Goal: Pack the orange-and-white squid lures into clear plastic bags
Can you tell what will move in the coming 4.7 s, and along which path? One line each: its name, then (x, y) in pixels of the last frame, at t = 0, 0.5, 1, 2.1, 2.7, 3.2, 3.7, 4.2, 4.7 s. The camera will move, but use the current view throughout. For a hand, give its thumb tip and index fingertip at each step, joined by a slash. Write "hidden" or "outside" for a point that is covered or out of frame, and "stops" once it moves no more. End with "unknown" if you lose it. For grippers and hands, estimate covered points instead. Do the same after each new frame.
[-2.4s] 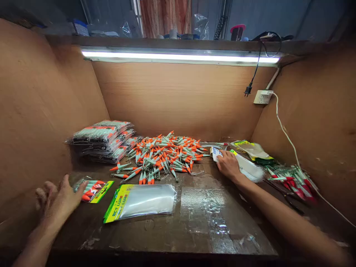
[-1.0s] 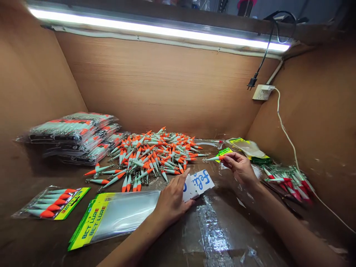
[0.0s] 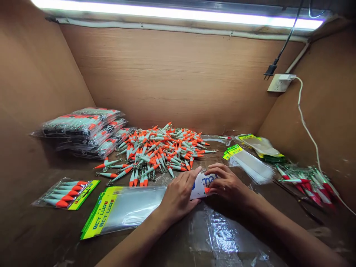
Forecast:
white cardboard sleeve with blue lettering: (201, 186) (206, 190) (207, 191) (210, 198) (208, 198) (210, 199) (205, 175) (207, 183) (208, 188)
orange-and-white squid lure: (206, 190) (210, 200) (211, 200) (213, 197) (214, 195) (213, 194) (208, 183) (214, 192) (212, 198)
orange-and-white squid lure: hidden hidden (220, 155) (217, 164) (212, 165) (222, 156) (221, 164) (212, 184) (212, 193)
left hand: (198, 199)/(202, 170) (199, 205)/(205, 177) (200, 206)/(206, 178) (205, 186)/(203, 171) (192, 169)/(192, 176) (203, 218)/(208, 178) (196, 188)/(195, 159) (200, 197)/(202, 167) (196, 201)/(204, 172)
right hand: (210, 193)/(209, 192) (182, 149)/(183, 148) (222, 151)/(222, 152) (221, 167)/(218, 164) (217, 169)/(215, 168) (231, 161)/(229, 158) (233, 164)/(232, 164) (219, 182)/(215, 182) (207, 153)/(204, 151)

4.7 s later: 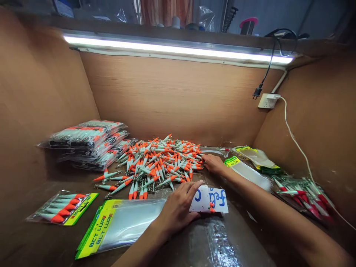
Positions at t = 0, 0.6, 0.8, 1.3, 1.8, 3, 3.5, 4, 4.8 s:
white cardboard sleeve with blue lettering: (207, 200) (208, 201) (208, 200) (204, 191) (206, 199) (202, 191) (210, 205) (214, 217) (212, 201)
orange-and-white squid lure: (212, 210) (212, 212) (211, 211) (208, 200) (212, 210) (207, 200) (215, 215) (220, 230) (217, 213)
orange-and-white squid lure: (211, 205) (212, 207) (211, 205) (207, 195) (211, 205) (207, 195) (214, 209) (219, 224) (218, 207)
orange-and-white squid lure: hidden (215, 163) (226, 164) (215, 181) (210, 198) (206, 190) (213, 204) (218, 217) (217, 202)
orange-and-white squid lure: hidden hidden hidden hidden hidden (215, 175) (212, 200) (218, 207) (217, 196)
left hand: (196, 213)/(203, 183) (195, 214)/(205, 184) (195, 213)/(204, 183) (194, 205)/(198, 175) (196, 213)/(202, 181) (194, 206)/(195, 175) (202, 225)/(203, 187) (205, 237)/(208, 201) (200, 216)/(206, 187)
right hand: (206, 164)/(203, 162) (222, 163)/(216, 159) (225, 168)/(222, 156) (226, 181)/(221, 178) (207, 182)/(205, 182) (224, 176)/(221, 174) (207, 175)/(205, 178) (171, 175)/(172, 174) (221, 192)/(222, 192)

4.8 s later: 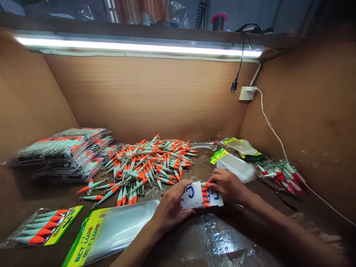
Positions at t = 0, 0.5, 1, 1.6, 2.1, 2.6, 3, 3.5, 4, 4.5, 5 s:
white cardboard sleeve with blue lettering: (200, 195) (199, 201) (200, 203) (202, 208) (200, 203) (202, 200) (200, 197) (204, 192) (207, 204) (207, 207) (203, 207)
clear plastic bag with yellow header: (114, 230) (114, 230) (114, 230) (126, 231) (111, 232) (147, 222) (159, 205) (161, 211) (159, 220) (159, 224) (157, 225)
orange-and-white squid lure: (206, 205) (206, 210) (206, 212) hidden hidden hidden hidden hidden (205, 191) (203, 196) (200, 196)
orange-and-white squid lure: (205, 195) (205, 200) (204, 202) hidden hidden hidden hidden hidden (205, 202) (205, 207) (202, 207)
orange-and-white squid lure: (204, 190) (203, 195) (203, 197) hidden hidden hidden hidden hidden (205, 207) (206, 213) (204, 212)
orange-and-white squid lure: (206, 184) (201, 189) (202, 192) hidden hidden hidden hidden hidden (205, 212) (207, 219) (205, 218)
left hand: (190, 212)/(193, 183) (194, 219)/(195, 193) (195, 220)/(196, 191) (138, 207)/(138, 208) (139, 191)/(138, 195) (176, 187)/(170, 190) (169, 188)/(166, 198) (170, 195)/(168, 201) (172, 202)/(168, 208) (172, 210)/(171, 212) (171, 212)/(170, 212)
right hand: (209, 185)/(210, 185) (204, 191)/(202, 191) (203, 190)/(199, 188) (211, 209)/(199, 209) (190, 224)/(187, 201) (181, 198)/(180, 191) (199, 205)/(205, 175) (204, 201)/(207, 184) (230, 219)/(214, 186) (230, 223)/(211, 191) (226, 218)/(205, 192)

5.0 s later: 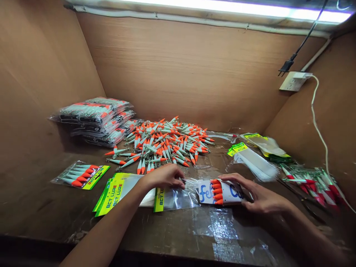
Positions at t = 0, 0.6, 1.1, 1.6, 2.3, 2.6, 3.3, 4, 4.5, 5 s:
white cardboard sleeve with blue lettering: (220, 192) (222, 191) (222, 191) (223, 191) (220, 193) (225, 194) (230, 202) (240, 164) (211, 153) (207, 170)
clear plastic bag with yellow header: (176, 197) (174, 197) (174, 196) (175, 196) (186, 189) (182, 195) (196, 199) (216, 192) (208, 187) (202, 195)
left hand: (186, 189)/(184, 188) (186, 190)/(184, 189) (189, 182)/(182, 186) (190, 185)/(183, 186) (209, 200)/(205, 182) (207, 194)/(203, 191) (218, 217)/(214, 191) (239, 187)/(225, 158) (204, 163)/(209, 149) unknown
right hand: (242, 207)/(223, 179) (243, 205)/(226, 180) (243, 206)/(226, 181) (243, 205)/(227, 183) (237, 209)/(217, 178) (238, 208)/(219, 177) (233, 212)/(218, 194) (252, 178)/(256, 143) (234, 166)/(235, 148) (209, 146)/(198, 151)

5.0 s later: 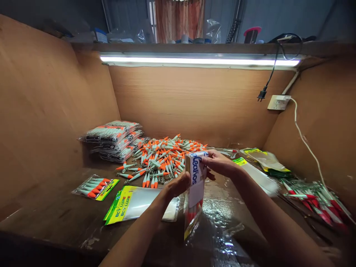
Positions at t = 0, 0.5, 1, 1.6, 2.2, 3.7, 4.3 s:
white cardboard sleeve with blue lettering: (196, 177) (200, 156) (226, 174) (223, 170) stops
clear plastic bag with yellow header: (194, 197) (191, 203) (193, 201) (203, 184) (204, 189) (214, 200) (211, 198)
right hand: (201, 159)/(195, 164) (208, 145)/(205, 149) (217, 174)/(218, 170) (207, 181)/(205, 185) (212, 178)/(215, 168) (220, 177)/(216, 178) (219, 179)/(215, 180)

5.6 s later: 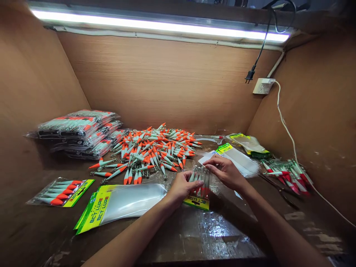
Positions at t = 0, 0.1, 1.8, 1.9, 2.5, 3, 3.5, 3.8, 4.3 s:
clear plastic bag with yellow header: (199, 189) (197, 188) (201, 195) (204, 197) (198, 202) (204, 210) (204, 211) (204, 214) (203, 218)
orange-and-white squid lure: hidden hidden (192, 190) (194, 190) (190, 198) (193, 204) (193, 207) (193, 211) (192, 213)
orange-and-white squid lure: hidden hidden (196, 190) (198, 191) (194, 198) (198, 204) (198, 207) (198, 210) (197, 212)
orange-and-white squid lure: hidden hidden (200, 190) (203, 191) (198, 198) (202, 203) (202, 207) (203, 209) (202, 211)
orange-and-white squid lure: hidden hidden (205, 189) (208, 191) (202, 197) (206, 203) (206, 206) (207, 208) (206, 211)
orange-and-white squid lure: hidden hidden (209, 189) (213, 191) (206, 197) (210, 203) (210, 206) (211, 208) (211, 212)
left hand: (205, 183)/(202, 181) (205, 184)/(202, 181) (192, 165)/(196, 161) (195, 167)/(199, 163) (198, 175)/(197, 181) (197, 186)/(197, 184) (203, 199)/(205, 184) (202, 199)/(204, 187) (197, 235)/(204, 195)
right hand: (207, 167)/(204, 168) (206, 169)/(204, 170) (313, 188)/(307, 177) unknown

